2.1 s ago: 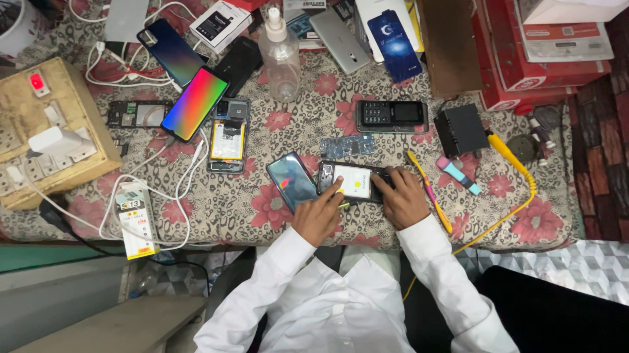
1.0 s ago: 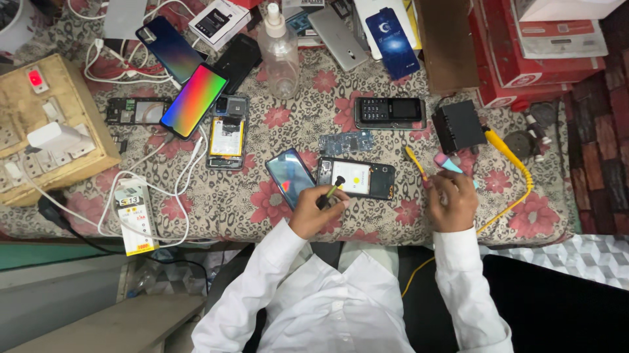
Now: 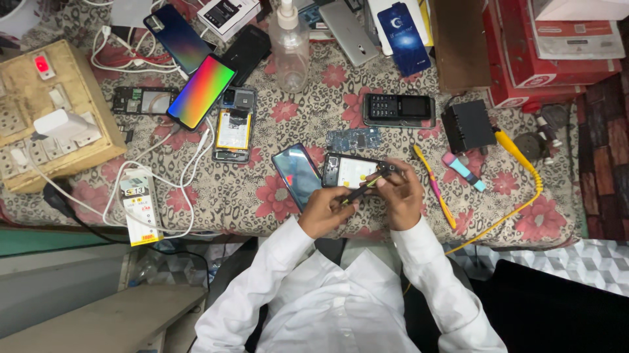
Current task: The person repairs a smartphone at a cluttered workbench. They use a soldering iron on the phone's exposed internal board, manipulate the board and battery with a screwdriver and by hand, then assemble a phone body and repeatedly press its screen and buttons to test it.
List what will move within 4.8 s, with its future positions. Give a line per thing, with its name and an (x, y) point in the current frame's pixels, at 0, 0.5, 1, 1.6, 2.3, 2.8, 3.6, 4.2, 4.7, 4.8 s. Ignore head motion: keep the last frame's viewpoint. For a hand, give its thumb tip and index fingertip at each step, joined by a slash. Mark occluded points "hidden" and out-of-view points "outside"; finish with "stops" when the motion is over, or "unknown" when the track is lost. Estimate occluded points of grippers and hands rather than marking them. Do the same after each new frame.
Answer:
black and green screwdriver: (365, 186) (399, 166) (382, 169) (376, 174) (376, 174) (376, 175) (384, 176) (438, 157) (426, 174) (425, 176)
left hand: (357, 207)/(355, 202) (327, 180)/(327, 175) (332, 184)/(331, 178) (336, 188)/(334, 183) (336, 187)/(334, 182) (339, 190)/(337, 184) (342, 190)/(334, 177) (339, 196)/(329, 156) stops
right hand: (379, 183)/(387, 161) (422, 162)/(440, 157) (401, 164)/(420, 164) (396, 170)/(414, 170) (395, 170)/(412, 170) (376, 182)/(409, 171) (382, 180)/(417, 173) (430, 162)/(472, 159) (425, 178)/(464, 172) (423, 178)/(463, 172)

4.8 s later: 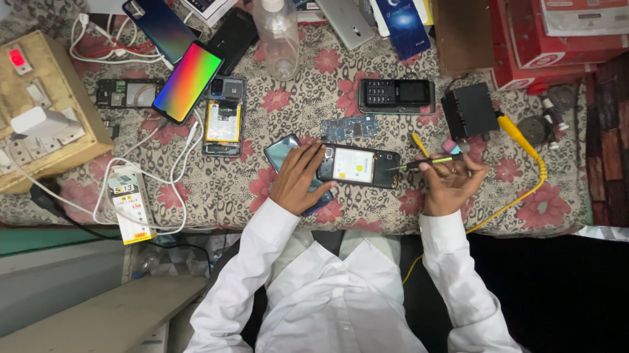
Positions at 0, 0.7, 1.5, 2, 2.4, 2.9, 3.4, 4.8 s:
black and green screwdriver: (425, 163) (427, 161) (404, 141) (370, 130) (367, 129) (362, 131) (348, 132) (335, 133)
right hand: (423, 166)/(465, 159) (424, 164)/(467, 156) (398, 145)/(436, 134) (366, 134)/(395, 121) (362, 132)/(390, 120) (358, 134)/(382, 122) (340, 134)/(358, 112) (331, 138)/(340, 117)

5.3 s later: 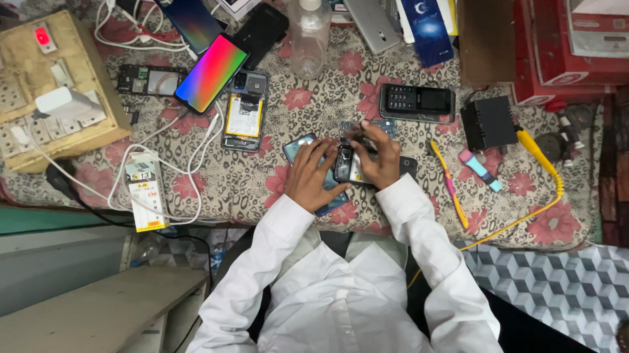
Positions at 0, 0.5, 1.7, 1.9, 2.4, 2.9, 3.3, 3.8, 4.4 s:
black and green screwdriver: (354, 136) (356, 137) (341, 145) (375, 142) (466, 136) (409, 184) (406, 186) (397, 184) (413, 182)
left hand: (348, 187)/(335, 149) (349, 186)/(336, 150) (344, 186)/(332, 144) (344, 187)/(333, 145) (346, 187)/(333, 148) (343, 190)/(330, 152) (342, 191)/(330, 153) (342, 191)/(329, 153) (356, 202)/(363, 177)
right hand: (349, 138)/(361, 114) (346, 136)/(361, 109) (340, 140)/(341, 124) (342, 141)/(337, 121) (453, 140)/(462, 136) (396, 174)/(396, 171) (389, 176)/(398, 172) (374, 178)/(392, 172) (401, 172)/(403, 165)

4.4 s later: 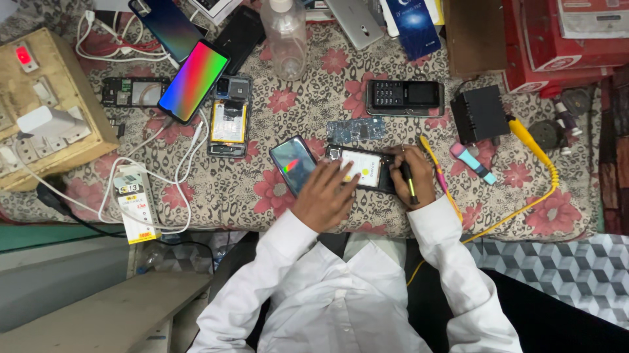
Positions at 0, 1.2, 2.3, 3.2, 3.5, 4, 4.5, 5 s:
black and green screwdriver: (408, 177) (397, 190) (400, 190) (401, 189) (401, 188) (401, 186) (401, 187) (410, 184)
iridescent blue phone back cover: (298, 170) (298, 170) (298, 170) (303, 176) (303, 178) (308, 182) (305, 189) (359, 164)
left hand: (352, 201)/(357, 175) (348, 196)/(356, 174) (346, 195)/(359, 171) (332, 201)/(309, 151) (290, 226)/(314, 166) (290, 210)/(311, 160) (301, 190)/(299, 159) (360, 171)/(360, 134)
right hand: (396, 168)/(397, 161) (367, 198)/(389, 175) (373, 196)/(391, 167) (373, 195)/(395, 173) (373, 194)/(395, 173) (373, 194)/(388, 167) (372, 193)/(398, 175) (379, 191)/(399, 170)

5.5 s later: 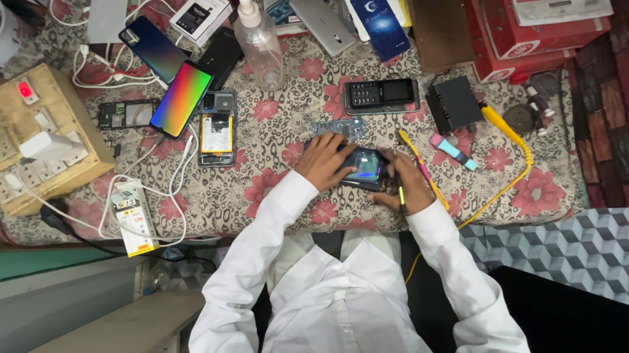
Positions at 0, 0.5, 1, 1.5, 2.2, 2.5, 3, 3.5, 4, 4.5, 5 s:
black and green screwdriver: (400, 190) (394, 191) (395, 191) (401, 195) (401, 200) (402, 203) (403, 197) (404, 198) (408, 195) (405, 189) (409, 181)
black smartphone body with exposed white battery: (358, 180) (355, 172) (350, 168) (351, 168) (349, 169) (347, 178) (345, 178) (348, 178) (346, 181) stops
iridescent blue phone back cover: (345, 163) (345, 166) (345, 164) (349, 166) (349, 167) (348, 177) (345, 178) (348, 178) (347, 183) stops
left hand: (359, 171)/(358, 142) (355, 190)/(369, 146) (318, 172)/(309, 137) (330, 186)/(323, 151) (330, 168)/(310, 136) (331, 172)/(333, 163) (327, 191)/(314, 148) (326, 177)/(327, 159) (324, 178)/(322, 174) (318, 176)/(320, 169) (319, 171)/(321, 167)
right hand: (369, 200)/(383, 158) (364, 193)/(391, 174) (366, 192)/(394, 176) (373, 195)/(387, 155) (372, 195)/(388, 163) (372, 202)/(387, 166) (376, 203)/(382, 162) (376, 196)/(398, 185) (382, 172)/(397, 179) (382, 165)/(395, 175) (380, 167)/(395, 168)

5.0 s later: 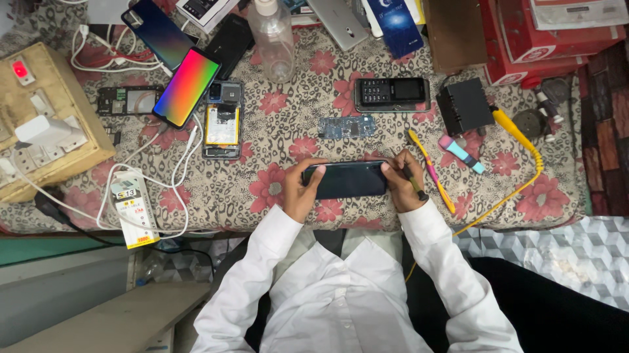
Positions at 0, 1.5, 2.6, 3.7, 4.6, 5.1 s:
black and green screwdriver: (413, 181) (379, 192) (423, 217) (423, 196) (446, 185) (407, 173)
black smartphone body with exposed white battery: (346, 179) (300, 135) (305, 143) (341, 162) (336, 161) (336, 161)
iridescent blue phone back cover: (346, 180) (300, 134) (305, 143) (341, 161) (299, 136) (279, 144)
left hand: (323, 168)/(325, 163) (264, 143)/(264, 128) (273, 149)/(271, 134) (329, 187)/(298, 138) (281, 152)/(278, 155) (271, 159)/(259, 137)
right hand: (385, 166)/(399, 168) (362, 181)/(372, 148) (405, 201)/(412, 204) (411, 175)/(418, 182) (422, 162)/(439, 169) (381, 157)/(401, 161)

